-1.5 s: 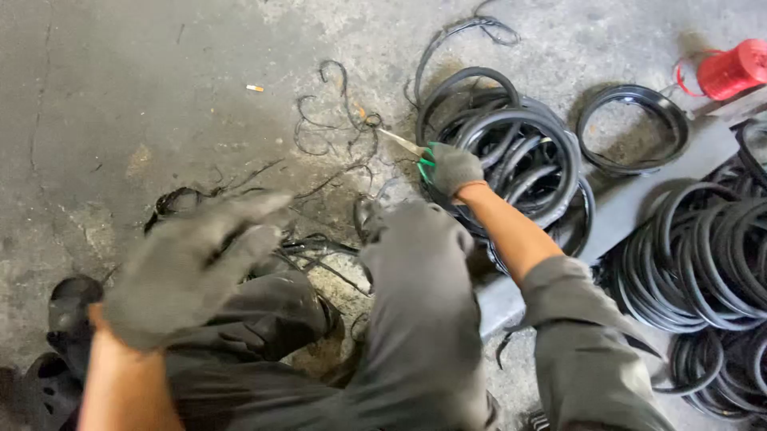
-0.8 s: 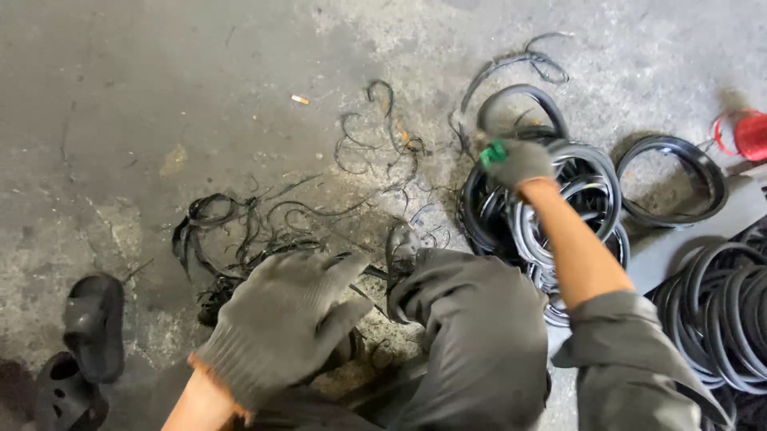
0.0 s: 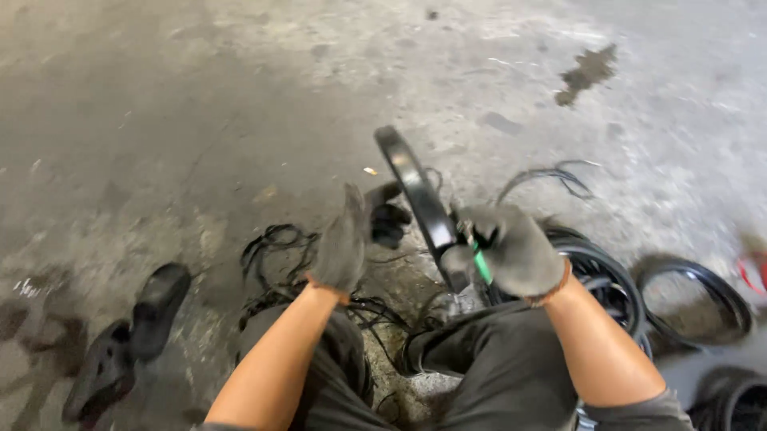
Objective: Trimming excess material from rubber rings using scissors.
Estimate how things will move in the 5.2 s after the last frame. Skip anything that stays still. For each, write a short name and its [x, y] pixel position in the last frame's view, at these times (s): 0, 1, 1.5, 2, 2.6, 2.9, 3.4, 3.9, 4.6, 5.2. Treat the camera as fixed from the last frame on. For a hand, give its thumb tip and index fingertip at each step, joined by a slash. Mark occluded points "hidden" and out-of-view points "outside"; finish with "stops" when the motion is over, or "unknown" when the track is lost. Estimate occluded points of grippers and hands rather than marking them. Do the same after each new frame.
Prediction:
green-handled scissors: [473, 248] [411, 242] [438, 222] [439, 288] [419, 317] [420, 321] [419, 315] [419, 312] [420, 306] [421, 292]
black rubber ring: [419, 206] [370, 273] [413, 256] [365, 254] [334, 244] [324, 242] [328, 244] [333, 244] [343, 241] [357, 244]
left hand: [358, 195]/[398, 195] [345, 193]/[365, 217] [381, 252]/[415, 252] [330, 227]/[373, 236] [287, 237]/[328, 224] [277, 241]/[321, 233] [294, 251]/[325, 243] [310, 256]/[334, 246] [323, 249]/[358, 248] [344, 254]/[365, 258]
right hand: [447, 259]/[463, 249] [424, 259]/[424, 234] [453, 230]/[439, 196] [448, 306]/[451, 277] [429, 345]/[439, 307] [427, 345]/[443, 308] [426, 341]/[442, 303] [425, 341]/[441, 302] [425, 336]/[444, 301] [425, 322]/[440, 290]

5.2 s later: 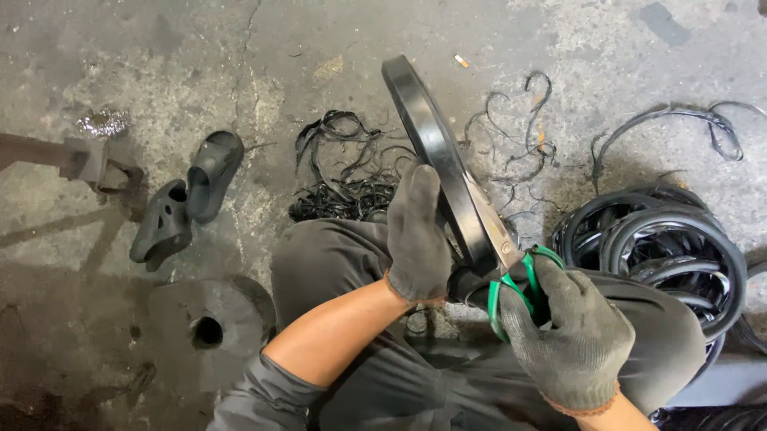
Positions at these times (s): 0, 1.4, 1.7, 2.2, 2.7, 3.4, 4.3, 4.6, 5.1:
green-handled scissors: [507, 250] [481, 272] [482, 272] [489, 271] [495, 267] [504, 266] [593, 233] [571, 233] [524, 243]
black rubber ring: [440, 165] [395, 168] [388, 153] [408, 159] [417, 155] [428, 156] [506, 185] [500, 232] [461, 165]
left hand: [420, 179]/[445, 187] [334, 119]/[387, 121] [332, 122]/[388, 126] [351, 132]/[400, 125] [385, 148]/[413, 131] [424, 171]/[435, 187] [526, 255]/[520, 260] [491, 183]/[521, 205] [427, 144]/[467, 164]
right hand: [500, 289]/[536, 257] [483, 305]/[508, 275] [484, 306]/[515, 273] [487, 304]/[517, 274] [493, 302]/[529, 272] [500, 303]/[535, 271] [584, 260]/[602, 235] [572, 257]/[586, 236] [525, 280]/[547, 250]

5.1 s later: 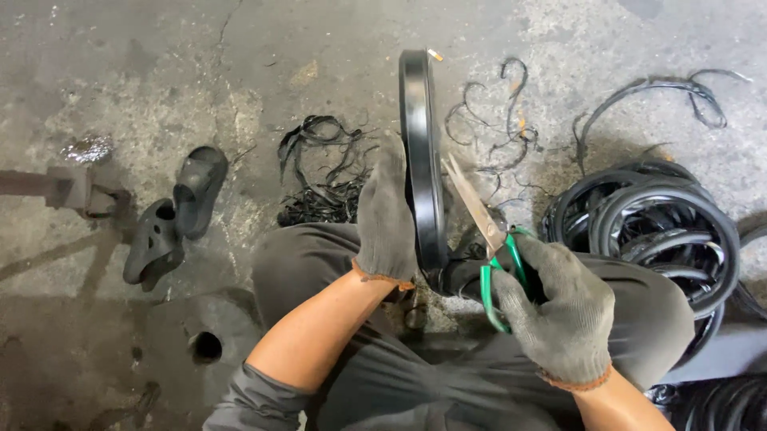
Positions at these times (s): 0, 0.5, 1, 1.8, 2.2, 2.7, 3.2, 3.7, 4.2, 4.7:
green-handled scissors: [493, 235] [460, 264] [457, 270] [461, 270] [464, 268] [468, 265] [470, 256] [464, 241] [463, 220] [461, 221]
black rubber ring: [423, 163] [371, 169] [341, 165] [365, 168] [379, 166] [389, 168] [397, 169] [403, 170] [409, 163] [403, 164]
left hand: [386, 145]/[431, 161] [315, 136]/[374, 135] [278, 139]/[346, 138] [316, 151]/[361, 143] [342, 165]/[354, 134] [363, 167]/[380, 145] [390, 176]/[401, 163] [387, 158]/[412, 160] [397, 149]/[417, 152] [395, 148]/[414, 143]
right hand: [497, 271]/[516, 239] [465, 300]/[489, 263] [464, 302]/[487, 269] [465, 301]/[491, 265] [468, 301]/[494, 268] [469, 299]/[497, 266] [471, 295]/[498, 261] [461, 282]/[485, 246] [462, 260]/[498, 225] [463, 265]/[492, 233]

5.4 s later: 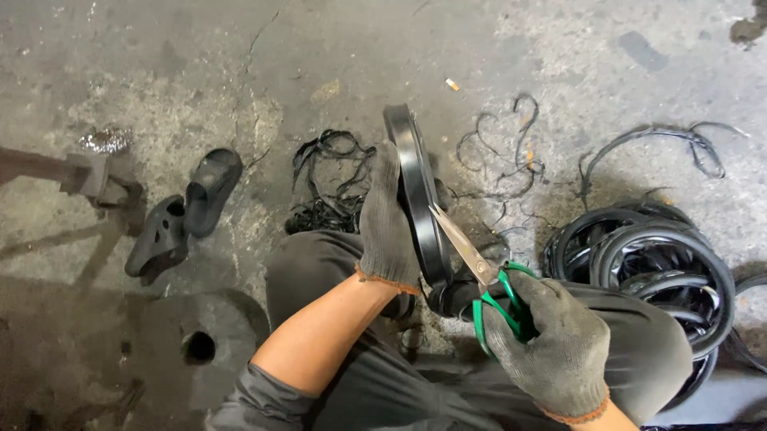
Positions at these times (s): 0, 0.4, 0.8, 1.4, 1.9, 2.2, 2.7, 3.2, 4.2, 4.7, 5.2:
green-handled scissors: [483, 269] [479, 281] [491, 274] [485, 287] [482, 280] [483, 280] [485, 281] [486, 279] [490, 281] [494, 277] [499, 270]
black rubber ring: [417, 196] [392, 180] [394, 190] [391, 186] [389, 185] [393, 186] [395, 188] [398, 189] [414, 191] [424, 194] [429, 195]
left hand: [385, 152]/[429, 164] [357, 144]/[398, 150] [351, 150]/[384, 146] [348, 148]/[394, 150] [345, 151]/[389, 148] [346, 151]/[389, 152] [350, 153]/[392, 152] [358, 155]/[405, 151] [392, 173]/[417, 166] [406, 186]/[410, 165] [433, 193]/[433, 175]
right hand: [481, 304]/[507, 271] [482, 316]/[509, 279] [494, 306]/[517, 274] [491, 325]/[508, 289] [491, 315]/[509, 281] [490, 315]/[509, 281] [491, 315]/[513, 282] [488, 316]/[514, 281] [494, 320]/[521, 283] [497, 315]/[522, 280] [497, 309]/[525, 276]

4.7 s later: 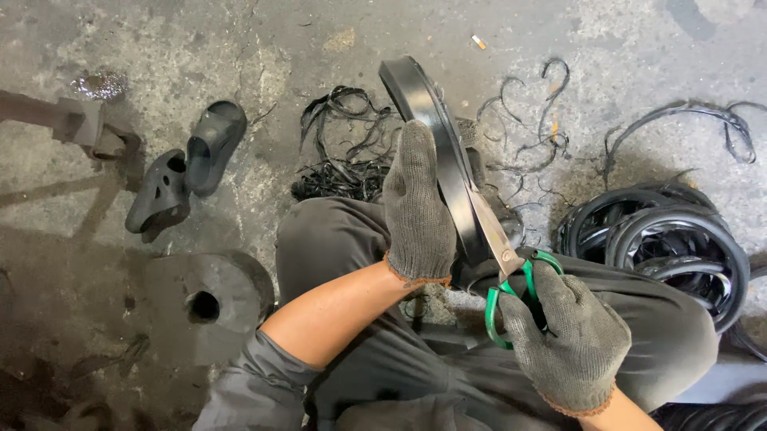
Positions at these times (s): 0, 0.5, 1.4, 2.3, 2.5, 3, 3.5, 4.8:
green-handled scissors: [507, 256] [513, 250] [605, 203] [527, 228] [501, 242] [491, 254] [493, 256] [510, 246]
black rubber ring: [435, 162] [442, 163] [499, 198] [439, 133] [422, 140] [415, 141] [426, 146] [445, 149]
left hand: [416, 152]/[421, 128] [447, 162]/[447, 141] [528, 186]/[526, 152] [409, 90]/[453, 111] [385, 89]/[426, 109] [363, 92]/[416, 101] [380, 109]/[430, 115] [448, 150]/[457, 145]
right hand: [506, 296]/[537, 261] [507, 290]/[540, 258] [597, 235]/[623, 210] [530, 268]/[550, 240] [501, 280]/[529, 248] [491, 289]/[523, 256] [487, 288]/[526, 259] [506, 286]/[538, 255]

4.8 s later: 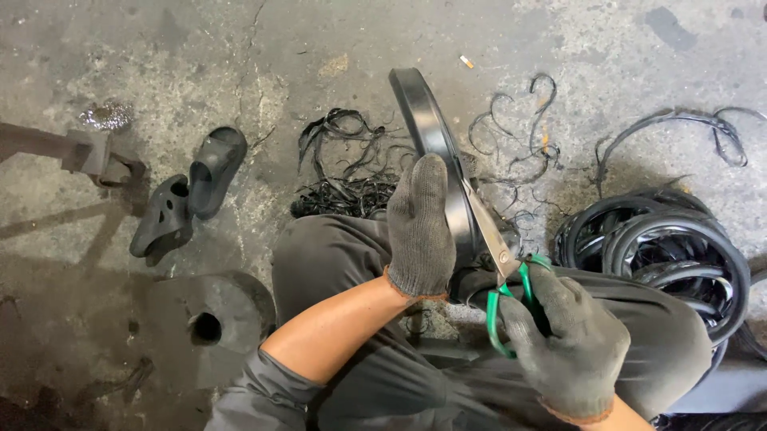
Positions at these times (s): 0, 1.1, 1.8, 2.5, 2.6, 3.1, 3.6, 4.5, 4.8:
green-handled scissors: [503, 259] [503, 263] [486, 273] [489, 271] [489, 271] [487, 270] [491, 272] [507, 266] [510, 263]
black rubber ring: [436, 168] [407, 164] [404, 159] [403, 155] [402, 153] [397, 157] [403, 151] [427, 154] [435, 159]
left hand: [438, 168]/[448, 162] [374, 122]/[420, 132] [357, 127]/[416, 123] [375, 136]/[410, 135] [375, 144]/[403, 138] [358, 133]/[408, 137] [373, 151]/[405, 140] [427, 172]/[443, 197] [437, 174]/[448, 198]
right hand: [501, 298]/[531, 266] [502, 300]/[530, 263] [488, 311]/[523, 275] [489, 305]/[520, 271] [489, 304]/[520, 269] [485, 307]/[520, 272] [489, 304]/[522, 270] [503, 306]/[533, 274] [506, 300]/[533, 272]

